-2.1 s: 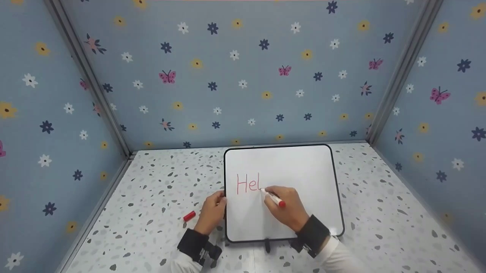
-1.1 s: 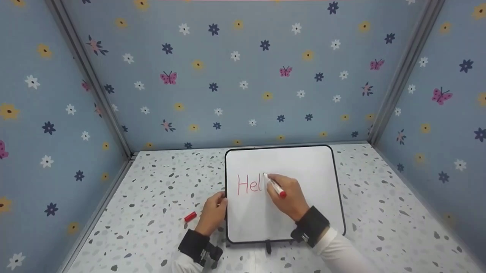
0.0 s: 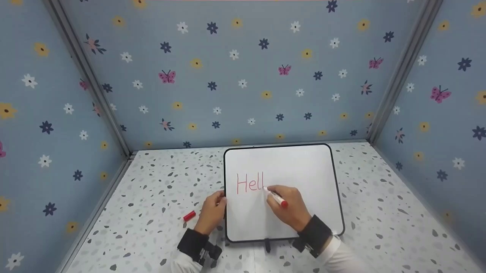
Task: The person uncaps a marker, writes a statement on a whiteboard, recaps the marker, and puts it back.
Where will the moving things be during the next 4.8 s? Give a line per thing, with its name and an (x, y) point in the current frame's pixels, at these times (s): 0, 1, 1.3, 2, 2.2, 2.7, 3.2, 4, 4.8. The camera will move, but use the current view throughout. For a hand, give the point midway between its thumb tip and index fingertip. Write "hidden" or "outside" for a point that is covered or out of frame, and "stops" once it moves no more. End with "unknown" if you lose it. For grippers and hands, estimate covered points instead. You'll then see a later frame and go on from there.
white marker with red end: (276, 197) (282, 193) (280, 192) (281, 197) (283, 197) (286, 194) (282, 190) (281, 194) (297, 193)
right hand: (263, 188) (269, 184) (268, 183) (269, 188) (271, 189) (275, 184) (270, 181) (269, 184) (284, 182)

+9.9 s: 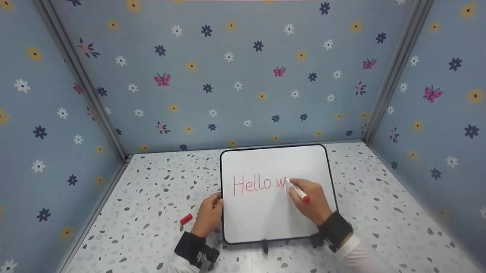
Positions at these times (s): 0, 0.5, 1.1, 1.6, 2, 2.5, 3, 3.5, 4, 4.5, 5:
white marker with red end: (298, 190) (300, 191) (299, 194) (302, 199) (306, 195) (303, 190) (299, 193) (302, 193) (307, 190) (306, 192) (308, 197)
right hand: (286, 180) (288, 182) (287, 184) (289, 189) (293, 186) (291, 181) (287, 182) (290, 182) (295, 181) (295, 182) (295, 188)

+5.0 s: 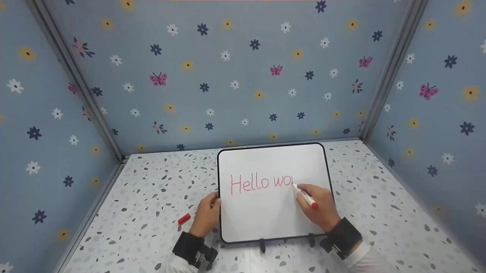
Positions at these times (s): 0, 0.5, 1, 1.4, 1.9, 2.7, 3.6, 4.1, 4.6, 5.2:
white marker with red end: (305, 196) (306, 194) (306, 190) (307, 189) (310, 184) (309, 185) (310, 194) (312, 195) (316, 192) (318, 189)
right hand: (293, 186) (293, 184) (294, 180) (295, 179) (299, 174) (297, 175) (297, 185) (299, 186) (304, 182) (305, 178)

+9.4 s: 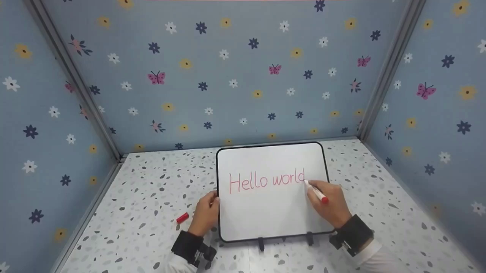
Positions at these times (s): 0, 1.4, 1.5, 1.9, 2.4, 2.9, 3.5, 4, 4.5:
white marker with red end: (316, 192) (325, 182) (326, 182) (325, 181) (325, 185) (325, 188) (326, 191) stops
right hand: (304, 182) (313, 172) (313, 172) (313, 171) (313, 175) (312, 178) (313, 180) stops

